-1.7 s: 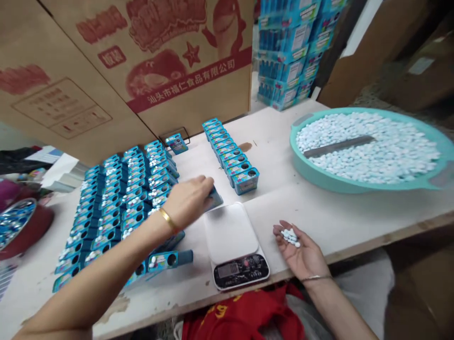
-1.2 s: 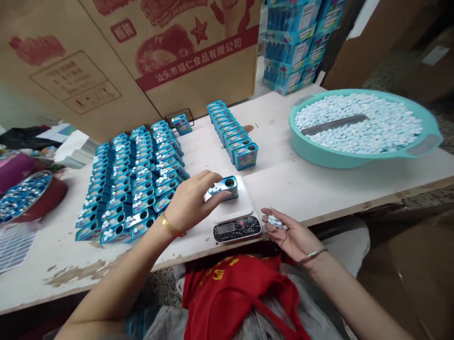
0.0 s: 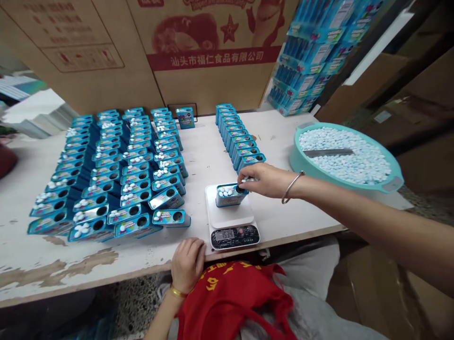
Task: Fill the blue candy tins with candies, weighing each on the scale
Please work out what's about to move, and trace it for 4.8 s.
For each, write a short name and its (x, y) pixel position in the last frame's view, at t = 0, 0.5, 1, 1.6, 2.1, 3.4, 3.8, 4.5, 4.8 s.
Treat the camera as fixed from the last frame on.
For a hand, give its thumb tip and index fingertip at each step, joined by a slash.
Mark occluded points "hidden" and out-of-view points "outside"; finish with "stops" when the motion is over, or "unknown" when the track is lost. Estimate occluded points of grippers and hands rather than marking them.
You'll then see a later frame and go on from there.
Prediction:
blue candy tin: (231, 195) (231, 195) (231, 195) (231, 195) (231, 195) (231, 195) (264, 170) (255, 169) (255, 169)
blue candy tin: (185, 117) (185, 117) (185, 117) (185, 117) (185, 117) (185, 117) (185, 117) (184, 114) (192, 124)
handful of white candies: hidden hidden (283, 212) (283, 221) (283, 219) (283, 218) (281, 214) stops
left hand: (203, 247)/(205, 245) (205, 247)/(206, 244) (214, 235)/(215, 218) (235, 207)/(235, 186) (231, 200)/(234, 180) (235, 194)/(234, 174) (270, 175)/(269, 164) (190, 112)/(189, 108) (197, 121)/(194, 122)
right hand: (242, 186)/(240, 188) (244, 188)/(239, 186) (274, 204)/(269, 201) (279, 211)/(273, 209) (280, 209)/(273, 208) (279, 210)/(273, 208) (280, 204)/(270, 204) unknown

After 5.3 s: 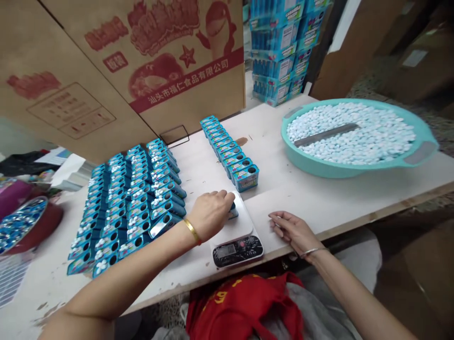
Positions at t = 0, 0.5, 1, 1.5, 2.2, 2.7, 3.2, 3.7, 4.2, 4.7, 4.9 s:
blue candy tin: (231, 209) (224, 212) (224, 212) (220, 211) (220, 209) (219, 212) (223, 216) (226, 217) (214, 214) stops
handful of white candies: (277, 224) (281, 227) (262, 229) (244, 231) (243, 226) (245, 226) (247, 229) (248, 228) (266, 237) (284, 256) (283, 253)
left hand: (232, 212)/(229, 206) (210, 267)/(209, 264) (208, 269)/(208, 268) (223, 219)/(209, 201) (222, 225)/(231, 225) (218, 224)/(228, 223) (217, 228)/(228, 223) (221, 226)/(222, 217) (223, 221)/(210, 203) (289, 271)/(289, 266) (286, 270)/(288, 265)
right hand: (271, 216)/(272, 218) (276, 226)/(276, 220) (222, 207)/(228, 206) (242, 215)/(238, 223) (238, 211)/(234, 207) (241, 209)/(241, 212) (242, 211)/(240, 212) (244, 213)/(244, 216) (264, 223)/(257, 219) (279, 245)/(276, 238) (280, 248)/(277, 240)

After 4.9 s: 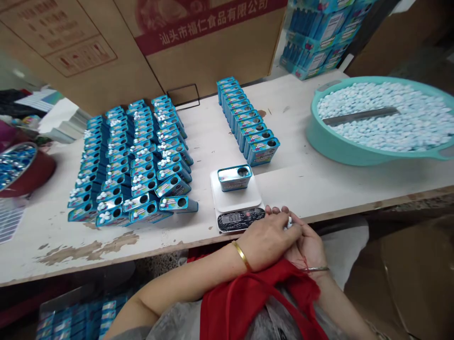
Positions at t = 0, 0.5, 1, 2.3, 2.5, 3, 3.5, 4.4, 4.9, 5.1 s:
blue candy tin: (235, 178) (235, 178) (235, 178) (235, 178) (235, 178) (236, 172) (234, 171) (234, 171) (274, 153) (271, 156)
handful of white candies: (289, 222) (275, 205) (282, 207) (274, 192) (261, 180) (270, 171) (332, 198) (325, 209) (314, 209) (305, 207)
left hand: (293, 235)/(294, 231) (258, 180)/(263, 174) (239, 160)/(244, 155) (241, 183)/(229, 153) (240, 184)/(229, 156) (237, 181)/(235, 160) (290, 189)/(302, 178) (246, 175)/(243, 153) (283, 158)/(283, 145) (272, 165)/(271, 144)
right hand: (286, 218)/(286, 210) (278, 196)/(277, 190) (283, 198)/(282, 191) (272, 169)/(261, 186) (249, 150)/(246, 175) (256, 148)/(257, 169) (331, 177)/(322, 185) (324, 190)/(312, 195) (316, 190)/(301, 195) (301, 191)/(289, 193)

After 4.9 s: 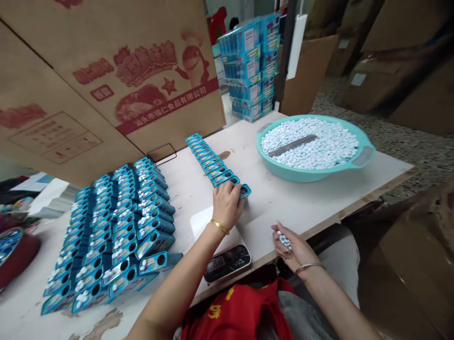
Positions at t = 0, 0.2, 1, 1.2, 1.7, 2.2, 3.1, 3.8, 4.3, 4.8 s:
blue candy tin: (159, 263) (159, 263) (190, 232) (200, 229) (205, 225) (205, 225) (205, 225) (174, 154) (181, 153) (181, 153)
blue candy tin: (155, 243) (155, 243) (155, 243) (155, 243) (155, 243) (155, 243) (155, 243) (155, 243) (155, 243) (163, 239)
handful of white candies: (284, 241) (278, 241) (229, 250) (239, 246) (252, 264) (237, 251) (243, 246) (246, 241) (248, 238) (244, 238)
left hand: (246, 197)/(244, 186) (237, 206)/(231, 189) (185, 242)/(181, 229) (196, 237)/(196, 224) (185, 285)/(181, 270) (205, 294)/(192, 272) (208, 243)/(199, 216) (173, 154)/(172, 149) (166, 173)/(167, 167) (161, 245)/(158, 249)
right hand: (278, 223)/(273, 227) (267, 226)/(263, 227) (218, 239)/(223, 244) (228, 233)/(231, 238) (241, 254)/(241, 253) (224, 244)/(230, 242) (231, 233)/(237, 237) unknown

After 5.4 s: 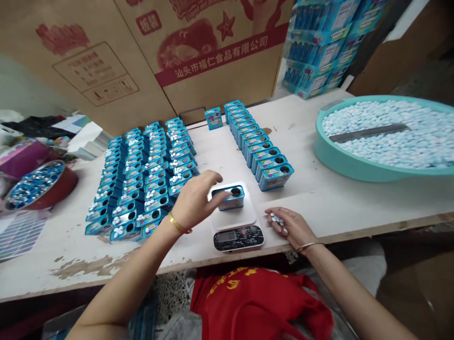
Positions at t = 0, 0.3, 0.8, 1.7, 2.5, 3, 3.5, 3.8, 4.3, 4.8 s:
blue candy tin: (228, 196) (229, 198) (229, 198) (229, 198) (211, 119) (215, 122) stops
blue candy tin: (179, 189) (179, 189) (179, 189) (179, 189) (182, 191) (185, 193) (227, 194) (240, 198) (232, 198) (232, 198)
handful of white candies: (277, 222) (277, 221) (267, 199) (256, 197) (268, 213) (273, 221) (275, 221) (278, 222) (284, 223) (251, 185)
left hand: (231, 194)/(224, 185) (200, 207)/(199, 204) (203, 218)/(203, 213) (226, 211)/(217, 183) (211, 118)/(212, 112) (192, 189)/(185, 185) (227, 199)/(221, 198) (240, 203)/(238, 196) (195, 212)/(194, 208) (204, 214)/(204, 209)
right hand: (271, 209)/(267, 213) (271, 209)/(267, 213) (254, 187)/(256, 196) (243, 181)/(243, 191) unknown

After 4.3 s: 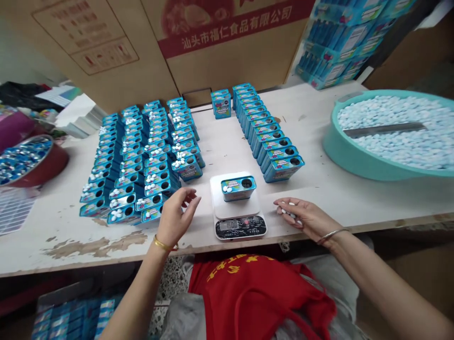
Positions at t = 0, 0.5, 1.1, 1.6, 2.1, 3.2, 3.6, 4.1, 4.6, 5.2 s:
blue candy tin: (238, 188) (238, 188) (238, 188) (238, 188) (238, 188) (238, 188) (238, 188) (238, 188) (239, 185) (220, 131)
handful of white candies: (289, 213) (264, 172) (269, 163) hidden hidden (293, 195) (297, 207) (301, 220) (294, 214) (286, 208)
left hand: (199, 198)/(198, 194) (209, 201)/(208, 195) (209, 204)/(209, 201) (207, 204)/(207, 201) (219, 204)/(218, 203) (242, 201)/(244, 182) (227, 195)/(228, 178) (209, 200)/(209, 187) (245, 196)/(246, 176) (225, 135)/(224, 126)
right hand: (278, 203)/(276, 204) (247, 177)/(246, 180) (248, 168)/(249, 170) (286, 212)/(284, 210) (316, 194)/(308, 207) (274, 187)/(266, 187) (246, 180)/(241, 173) (293, 203)/(284, 205) (252, 181)/(245, 176) (278, 190)/(269, 194)

